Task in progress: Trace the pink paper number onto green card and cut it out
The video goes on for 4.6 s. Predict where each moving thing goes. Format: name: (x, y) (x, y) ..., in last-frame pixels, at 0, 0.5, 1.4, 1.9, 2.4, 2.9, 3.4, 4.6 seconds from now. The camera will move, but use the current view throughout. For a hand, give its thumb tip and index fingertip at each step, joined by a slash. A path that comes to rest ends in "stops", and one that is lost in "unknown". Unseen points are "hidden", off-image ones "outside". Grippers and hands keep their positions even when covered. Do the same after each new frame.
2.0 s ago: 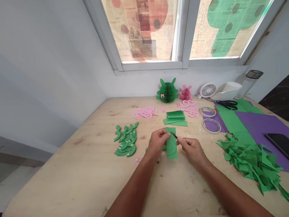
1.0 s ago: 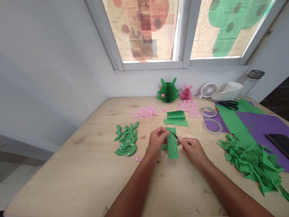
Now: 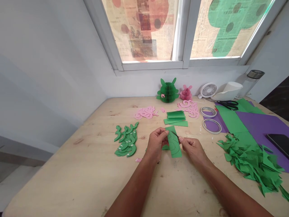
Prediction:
green card with traced outline: (174, 143) (176, 145) (177, 145) (179, 146) (179, 146) (180, 146) (180, 146) (179, 144)
left hand: (171, 131)/(166, 134) (172, 133)/(167, 135) (172, 133)/(169, 136) (174, 133)/(169, 135) (174, 133)/(170, 136) (174, 133)/(171, 136) (175, 133)/(171, 136) (172, 131)/(169, 134)
right hand: (179, 137)/(182, 151) (180, 137)/(182, 152) (181, 137)/(185, 149) (180, 137)/(180, 150) (180, 137)/(178, 149) (180, 137)/(178, 148) (179, 137)/(176, 147) (179, 138)/(176, 147)

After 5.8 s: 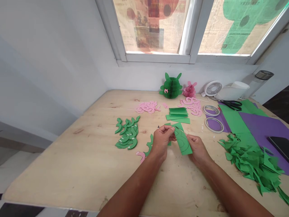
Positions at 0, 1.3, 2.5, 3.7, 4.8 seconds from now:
green card with traced outline: (182, 140) (184, 140) (183, 141) (179, 142) (177, 145)
right hand: (182, 134)/(178, 141) (183, 134)/(176, 137) (183, 135)/(179, 142) (182, 136)/(183, 149) (181, 135)/(190, 146)

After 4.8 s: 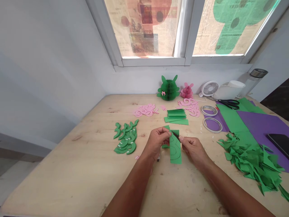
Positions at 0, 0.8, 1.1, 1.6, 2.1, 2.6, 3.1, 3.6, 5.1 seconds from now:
green card with traced outline: (175, 148) (174, 148) (174, 148) (172, 149) (172, 149) (172, 150) (172, 150) (175, 145) (176, 132)
small black thread snips: (178, 138) (178, 139) (178, 138) (177, 138) (177, 138) (177, 138) (177, 138) (180, 133) (191, 129)
right hand: (179, 137)/(189, 148) (179, 137)/(186, 148) (179, 137)/(182, 149) (178, 137)/(178, 148) (178, 137)/(178, 148) (178, 137)/(179, 149) (178, 137)/(179, 149) (180, 136)/(179, 145) (186, 132)/(186, 136)

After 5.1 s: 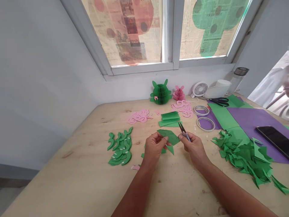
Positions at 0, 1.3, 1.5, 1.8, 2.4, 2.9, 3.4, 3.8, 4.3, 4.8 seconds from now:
green card with traced outline: (169, 136) (165, 132) (165, 133) (165, 133) (166, 135) (156, 132) (156, 133) (157, 134) stops
small black thread snips: (184, 131) (185, 131) (184, 131) (184, 131) (183, 133) (176, 141) (173, 145) stops
left hand: (170, 138)/(168, 138) (167, 134)/(165, 136) (167, 135)/(165, 139) (166, 135)/(163, 139) (174, 139)/(172, 141) (164, 133)/(162, 134) (164, 134)/(163, 136) (165, 134)/(164, 137) stops
right hand: (179, 135)/(180, 138) (179, 134)/(181, 139) (179, 135)/(182, 140) (178, 136)/(179, 138) (177, 138)/(180, 141) (178, 137)/(174, 146) (172, 141)/(170, 150) (172, 140)/(170, 150) (173, 140)/(171, 148) (173, 139)/(170, 147)

